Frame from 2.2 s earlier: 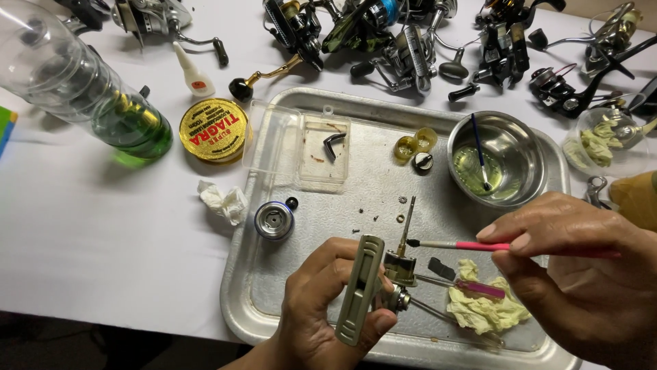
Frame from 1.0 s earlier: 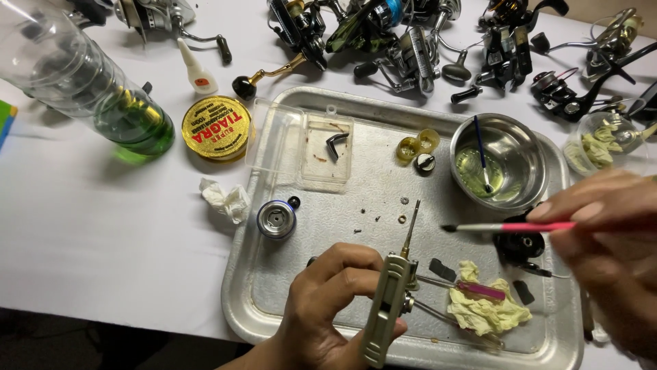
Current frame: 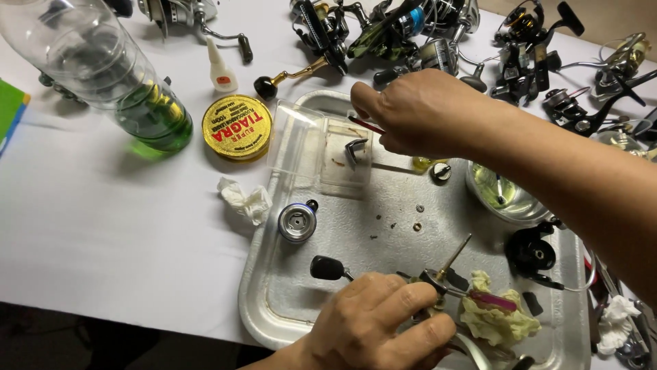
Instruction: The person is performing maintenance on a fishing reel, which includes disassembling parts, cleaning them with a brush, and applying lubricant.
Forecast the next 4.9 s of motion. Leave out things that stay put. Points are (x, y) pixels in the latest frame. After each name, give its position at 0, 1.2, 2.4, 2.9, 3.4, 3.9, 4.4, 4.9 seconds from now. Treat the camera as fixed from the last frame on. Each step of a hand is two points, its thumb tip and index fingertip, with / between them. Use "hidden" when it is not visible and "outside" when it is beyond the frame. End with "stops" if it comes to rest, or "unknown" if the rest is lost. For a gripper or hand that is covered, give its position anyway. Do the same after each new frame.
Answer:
pink-handled paintbrush: (376, 128) (394, 144) stops
partly disassembled silver fishing reel: (424, 299) (430, 278) (470, 259) (474, 278) (465, 285) (456, 282) (457, 276) (465, 271)
left hand: (450, 338)/(447, 323) (459, 309)/(449, 288) (439, 326)/(431, 328) (448, 286)/(439, 285) (397, 249)/(394, 251) (468, 320)/(438, 286) (400, 302)/(397, 285) outside/(439, 323)
right hand: (380, 125)/(381, 112) (563, 315)/(470, 293) (536, 302)/(511, 319) (519, 327)/(498, 342) (531, 332)/(508, 348) (528, 328)/(503, 343) (550, 323)/(520, 333) (554, 325)/(524, 336)

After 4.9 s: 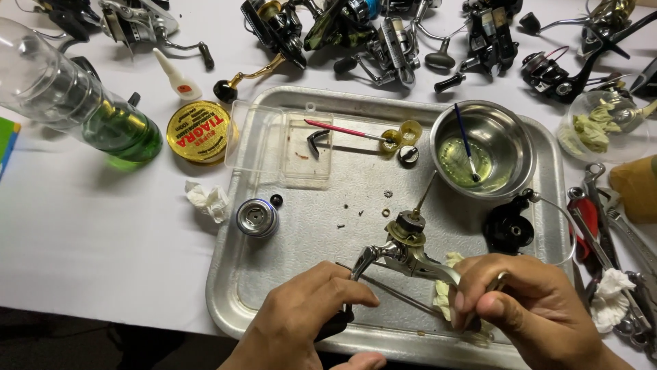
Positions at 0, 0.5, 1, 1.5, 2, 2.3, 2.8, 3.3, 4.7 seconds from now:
partly disassembled silver fishing reel: (402, 250) (395, 255) (389, 260) (383, 268) (384, 275) (389, 272) (392, 268) (399, 253) (380, 253)
left hand: (388, 354)/(374, 303) (386, 328)/(373, 313) (377, 294)/(352, 276) (353, 260)/(332, 243) (315, 239)/(310, 233) (307, 258)/(308, 252) (310, 280)/(315, 269) (334, 313)/(321, 306) (367, 308)/(355, 306)
right hand: (484, 299)/(464, 312) (457, 310)/(445, 322) (448, 316)/(439, 328) (446, 325)/(435, 341) (456, 329)/(447, 348) (464, 326)/(449, 340) (467, 319)/(450, 331) (475, 297)/(457, 308) (432, 297)/(424, 318)

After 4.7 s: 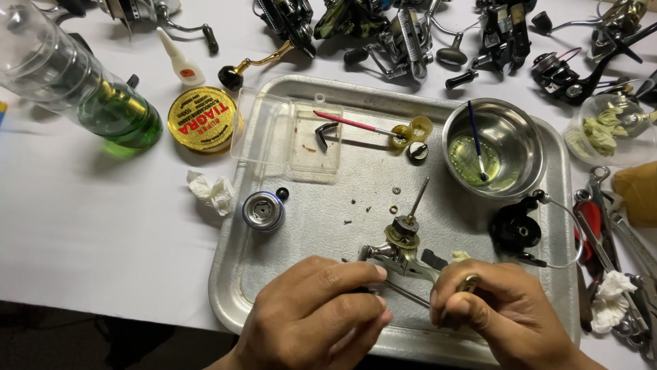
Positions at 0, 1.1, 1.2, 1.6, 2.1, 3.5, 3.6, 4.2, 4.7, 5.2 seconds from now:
pink-handled paintbrush: (358, 124) (358, 124) (358, 124) (358, 124) (358, 124) (454, 93) (453, 93) (462, 97) (463, 106) (534, 233)
partly disassembled silver fishing reel: (399, 253) (382, 258) (381, 258) (376, 257) (364, 256) (366, 250) (367, 251) (361, 250) (361, 250) (369, 243)
left hand: (390, 310)/(377, 308) (432, 321)/(442, 274) (430, 323)/(449, 276) (417, 324)/(441, 264) (405, 334)/(427, 269) (397, 334)/(414, 270) (399, 332)/(414, 270) (390, 330)/(410, 263) (389, 332)/(411, 264) (404, 321)/(427, 268)
right hand: (452, 299)/(440, 319) (424, 308)/(408, 304) (426, 307)/(408, 301) (419, 312)/(402, 308) (488, 206)/(471, 185) (456, 88)/(468, 75) (450, 93)/(462, 78) (459, 100)/(461, 88) (469, 104)/(473, 92) (592, 248)/(604, 232)

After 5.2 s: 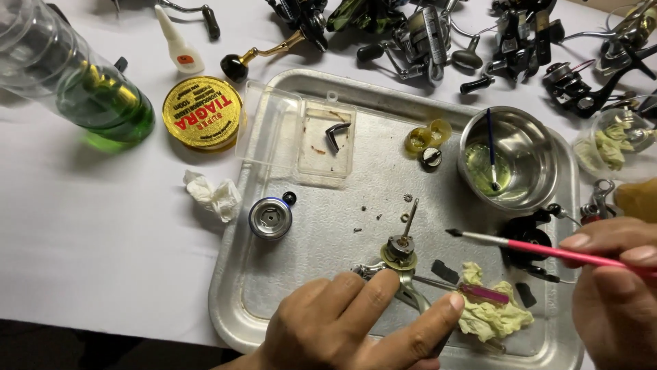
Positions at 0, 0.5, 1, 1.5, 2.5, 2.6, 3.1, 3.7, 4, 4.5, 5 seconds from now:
pink-handled paintbrush: (549, 251) (500, 261) (489, 262) (496, 263) (493, 260) (495, 270) (509, 250) (493, 224) (495, 230) (498, 285) (471, 285)
left hand: (442, 362)/(463, 301) (443, 361)/(466, 297) (441, 360)/(466, 297) (441, 359)/(466, 298) (441, 357)/(465, 301) (442, 354)/(467, 303) (437, 358)/(464, 306) (438, 347)/(460, 310) (438, 347)/(463, 310) (461, 327)/(481, 307) (452, 328)/(477, 309)
right hand: (615, 272)/(629, 257) (540, 270)/(558, 265) (515, 272)/(542, 266) (526, 271)/(556, 273) (516, 269)/(548, 263) (522, 277)/(553, 275) (547, 260)/(569, 249) (523, 222)/(554, 214) (525, 229)/(557, 224) (506, 294)/(516, 308) (472, 321)/(499, 295)

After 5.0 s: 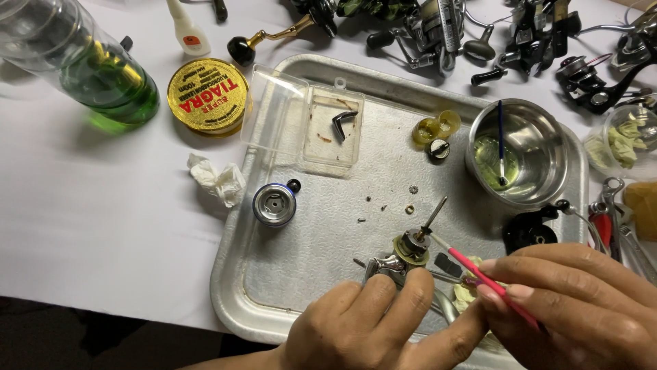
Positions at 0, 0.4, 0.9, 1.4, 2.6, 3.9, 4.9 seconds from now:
pink-handled paintbrush: (480, 275) (493, 274) (566, 107) (363, 100) (388, 111) stops
partly disassembled silver fishing reel: (407, 266) (408, 266) (400, 266) (386, 266) (426, 275) (495, 250) (491, 238)
left hand: (462, 317)/(487, 298) (462, 309)/(488, 298) (460, 316)/(482, 301) (451, 311)/(471, 300) outside/(498, 302) (447, 228)/(444, 237) (403, 213)/(380, 209)
right hand: (480, 312)/(510, 286) (494, 297)/(521, 276) (576, 105)/(576, 83) (353, 112)/(354, 93) (530, 245)/(509, 246) (549, 302)/(512, 319) (593, 303)/(539, 316)

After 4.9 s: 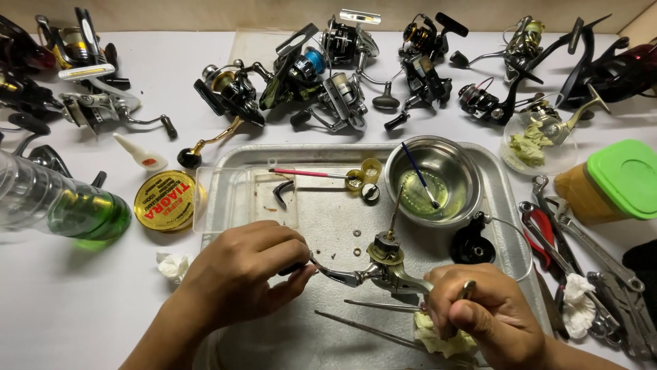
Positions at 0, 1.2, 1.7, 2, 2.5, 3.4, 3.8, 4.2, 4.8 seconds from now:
partly disassembled silver fishing reel: (384, 268) (388, 260) (374, 278) (377, 277) (391, 264) (381, 265) (379, 272) (380, 274) (384, 261)
left hand: (315, 264)/(299, 264) (346, 369)/(333, 356) (326, 325)/(295, 317) (311, 261)/(301, 257) (310, 273)/(309, 281) (334, 369)/(330, 361) (321, 299)/(311, 309) (299, 250)/(298, 259) (336, 362)/(322, 346)
right hand: (456, 308)/(441, 328) (438, 305)/(429, 321) (424, 328)/(424, 344) (434, 323)/(430, 345) (461, 302)/(447, 322) (435, 311)/(428, 329) (431, 315)/(426, 333) (446, 312)/(440, 335) (456, 300)/(441, 318)

